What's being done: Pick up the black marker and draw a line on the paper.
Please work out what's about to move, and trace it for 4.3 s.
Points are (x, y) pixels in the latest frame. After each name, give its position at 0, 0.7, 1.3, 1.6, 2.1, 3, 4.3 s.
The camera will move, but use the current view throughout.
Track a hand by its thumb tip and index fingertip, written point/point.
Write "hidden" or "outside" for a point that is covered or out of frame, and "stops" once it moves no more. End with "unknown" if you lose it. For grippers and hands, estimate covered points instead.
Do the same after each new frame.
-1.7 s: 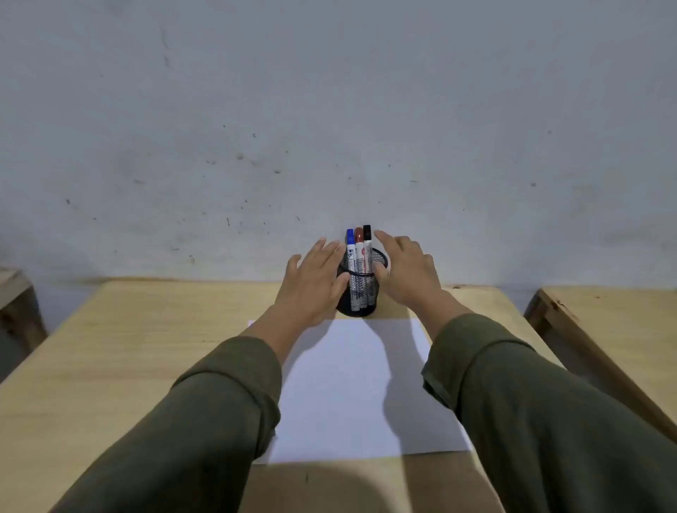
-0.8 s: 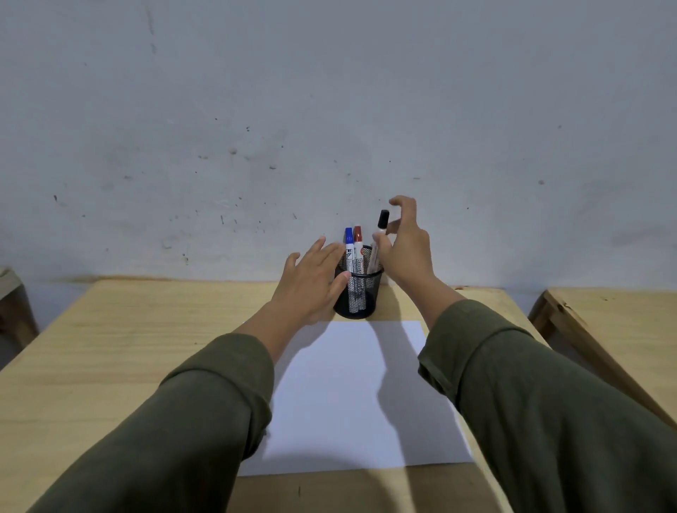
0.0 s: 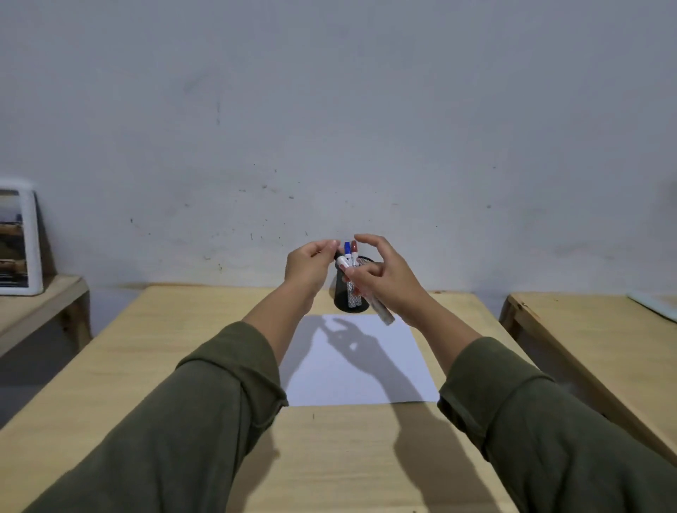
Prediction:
black marker: (365, 289) (376, 252) (377, 256) (372, 269) (348, 297) (325, 305) (315, 311)
black marker cap: (338, 255) (333, 239) (333, 243) (293, 261) (278, 292) (255, 340) (255, 340)
left hand: (334, 243)/(344, 248) (330, 233)/(337, 234) (331, 234)/(339, 239) (288, 248)/(290, 255) (259, 328)/(259, 327) (271, 341)/(247, 318) (271, 341)/(246, 316)
right hand: (348, 269)/(352, 238) (371, 242)/(363, 240) (370, 246)/(359, 245) (367, 259)/(354, 258) (341, 277)/(332, 289) (308, 306)/(307, 304) (298, 314)/(298, 309)

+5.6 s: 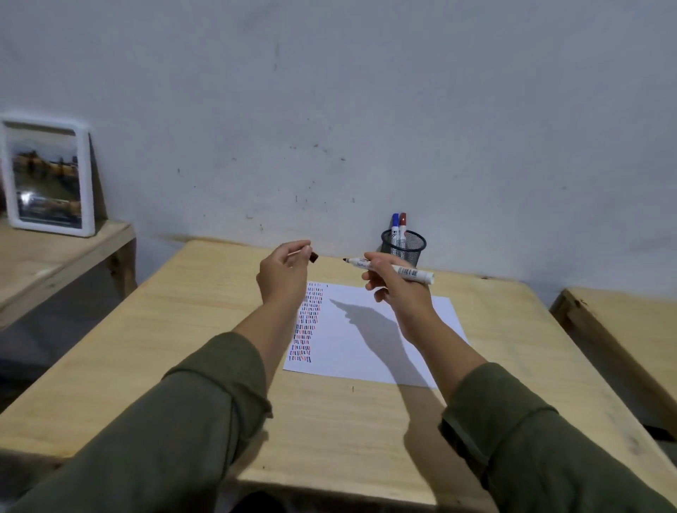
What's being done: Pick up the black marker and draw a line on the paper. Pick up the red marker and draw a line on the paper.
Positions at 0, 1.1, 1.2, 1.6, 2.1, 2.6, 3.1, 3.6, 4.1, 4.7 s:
black marker: (389, 270) (434, 251) (435, 251) (428, 260) (416, 250) (430, 202) (416, 229) (412, 237) (406, 243) (406, 243)
red marker: (402, 240) (402, 240) (402, 240) (402, 240) (402, 240) (402, 240) (402, 240) (402, 240) (406, 238) (422, 211)
black marker cap: (312, 256) (375, 238) (376, 237) (377, 242) (402, 207) (439, 176) (418, 209) (413, 218) (407, 218) (407, 218)
red marker cap: (403, 219) (403, 219) (403, 219) (403, 219) (403, 219) (403, 219) (403, 219) (403, 219) (405, 222) (428, 197)
left hand: (304, 248)/(311, 243) (373, 226)/(374, 235) (373, 226)/(372, 235) (371, 235)/(376, 232) (399, 202)/(403, 195) (401, 225)/(389, 214) (401, 236)/(390, 225) (400, 238)/(388, 224) (401, 238)/(386, 225) (400, 231)/(387, 216)
right hand: (372, 262)/(364, 257) (408, 241)/(396, 236) (408, 240)/(396, 236) (399, 256)/(391, 241) (410, 240)/(409, 225) (427, 205)/(440, 158) (411, 235)/(414, 197) (408, 239)/(407, 209) (408, 235)/(404, 212) (421, 210)/(436, 186)

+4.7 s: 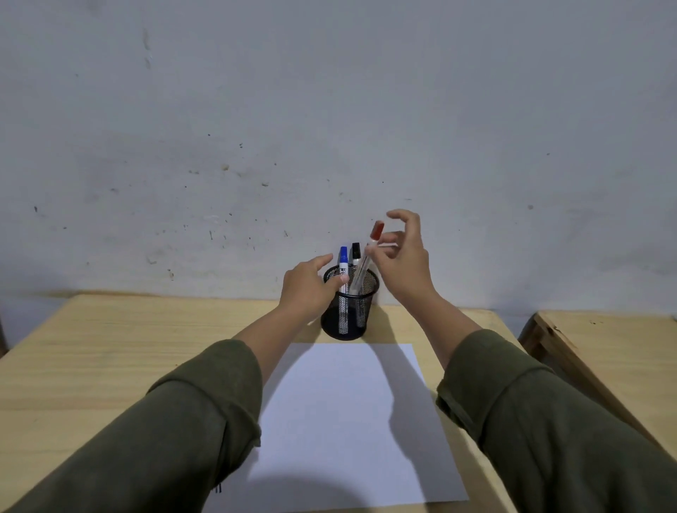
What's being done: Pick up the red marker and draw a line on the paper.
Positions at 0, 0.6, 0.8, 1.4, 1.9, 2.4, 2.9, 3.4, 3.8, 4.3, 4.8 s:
red marker: (366, 259) (375, 338) (315, 367) hidden outside (310, 499) (268, 487) (266, 411) (272, 367) (274, 359) (268, 364)
red marker cap: (377, 230) (327, 228) (274, 253) (305, 270) (290, 287) (206, 347) (201, 377) (198, 401) stops
left hand: (346, 273)/(330, 251) (334, 228)/(340, 225) (293, 239)/(298, 244) (292, 261)/(317, 247) (278, 272)/(295, 270) (201, 329)/(204, 334) (196, 398)/(196, 395) (234, 425)/(184, 368) (236, 422)/(192, 398) stops
right hand: (369, 245)/(386, 214) (346, 256)/(358, 225) (356, 285)/(348, 253) (367, 273)/(348, 272) (346, 292)/(321, 297) (323, 336)/(309, 319) (291, 361)/(285, 357) (279, 346)/(279, 345) (281, 334)/(284, 340) (281, 333)/(278, 330) (274, 339)/(272, 333)

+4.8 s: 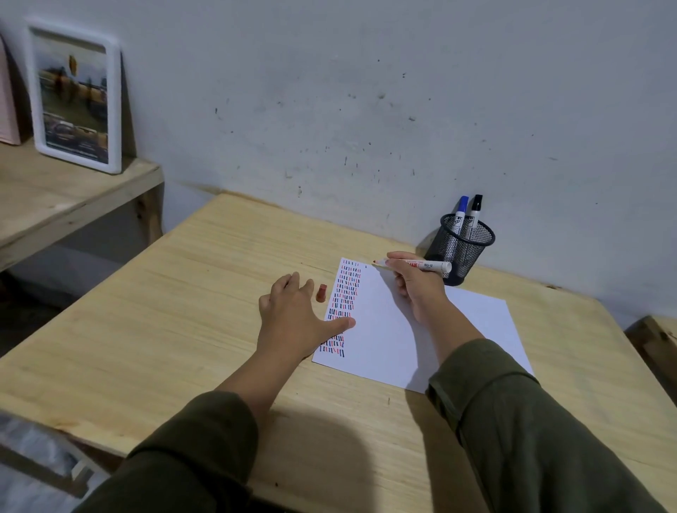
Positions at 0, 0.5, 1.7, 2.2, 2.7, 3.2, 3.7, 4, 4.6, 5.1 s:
red marker: (413, 264) (409, 263) (437, 278) outside outside outside outside (672, 227) (543, 180) (512, 214)
red marker cap: (322, 293) (322, 293) (323, 291) (425, 225) (507, 229) (494, 225) (482, 221) (532, 185) (510, 175) (482, 210)
left hand: (352, 318)/(311, 289) (352, 318)/(312, 291) (324, 288)/(332, 280) (421, 211)/(429, 214) (508, 211)/(508, 222) (515, 212)/(517, 225) (468, 210)/(476, 206) (506, 188)/(495, 183) (458, 226)/(447, 212) (457, 230)/(444, 215)
right hand: (385, 263)/(387, 257) (383, 264)/(382, 258) (400, 256)/(395, 257) (499, 254)/(487, 247) (565, 243)/(553, 237) (552, 239)/(524, 232) (594, 254)/(504, 228) (526, 226)/(526, 208) (492, 205)/(510, 156) (473, 223)/(475, 200)

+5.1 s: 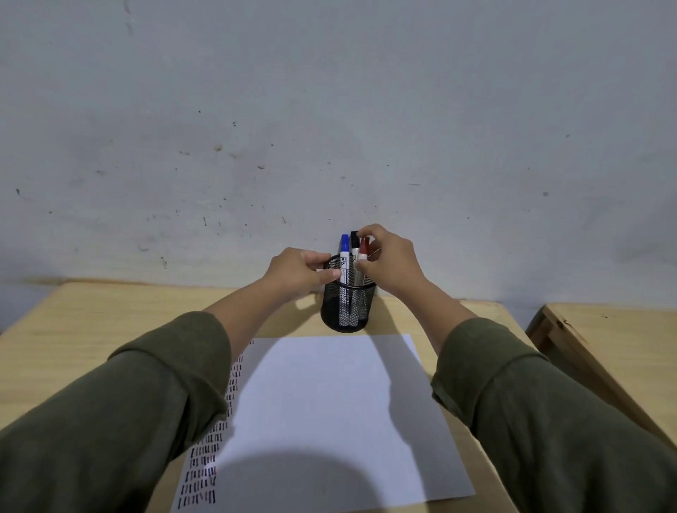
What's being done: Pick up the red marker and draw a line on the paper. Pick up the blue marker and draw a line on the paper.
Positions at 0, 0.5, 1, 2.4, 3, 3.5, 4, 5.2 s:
red marker: (362, 273) (336, 284) stops
blue marker: (345, 278) (345, 276) (349, 279) (287, 315) (309, 330) (327, 358) (298, 374) (304, 320)
red marker cap: (364, 245) hidden hidden hidden hidden (338, 243) stops
blue marker cap: (345, 243) (344, 243) (351, 247) (200, 304) (220, 298) (177, 330) (166, 411) (160, 405)
left hand: (341, 275)/(329, 258) (341, 276)/(329, 259) (340, 273)/(330, 258) (208, 269)/(220, 276) (221, 274)/(237, 270) (173, 293)/(178, 318) (166, 388)/(150, 357) (234, 463)/(213, 409)
right hand: (358, 262)/(357, 236) (349, 257)/(346, 225) (344, 259)/(348, 238) (292, 306)/(275, 285) (292, 290)/(263, 296) (302, 322)/(277, 322) (273, 352)/(263, 343) (279, 321)/(283, 327)

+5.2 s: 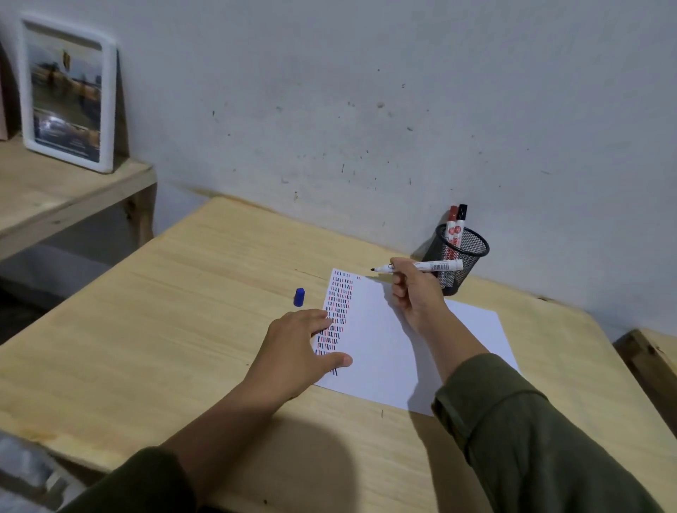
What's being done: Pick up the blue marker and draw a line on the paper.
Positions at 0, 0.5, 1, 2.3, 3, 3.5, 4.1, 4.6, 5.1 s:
blue marker: (418, 267) (409, 266) (403, 267) (417, 276) (496, 277) (547, 269) (535, 299) (500, 280) (511, 215)
blue marker cap: (299, 297) (299, 297) (299, 297) (299, 297) (394, 243) (468, 244) (468, 268) (482, 229) (537, 177)
left hand: (352, 354)/(334, 314) (353, 350)/(334, 307) (354, 351)/(334, 305) (310, 304)/(304, 272) (389, 227)/(391, 228) (466, 226)/(471, 234) (466, 247)/(470, 252) (479, 214)/(471, 222) (460, 222)/(444, 209)
right hand: (390, 264)/(397, 269) (383, 266)/(383, 265) (377, 268)/(378, 269) (396, 263)/(386, 268) (464, 262)/(452, 256) (515, 254)/(498, 246) (501, 273)/(485, 265) (530, 253)/(493, 249) (508, 213)/(550, 156)

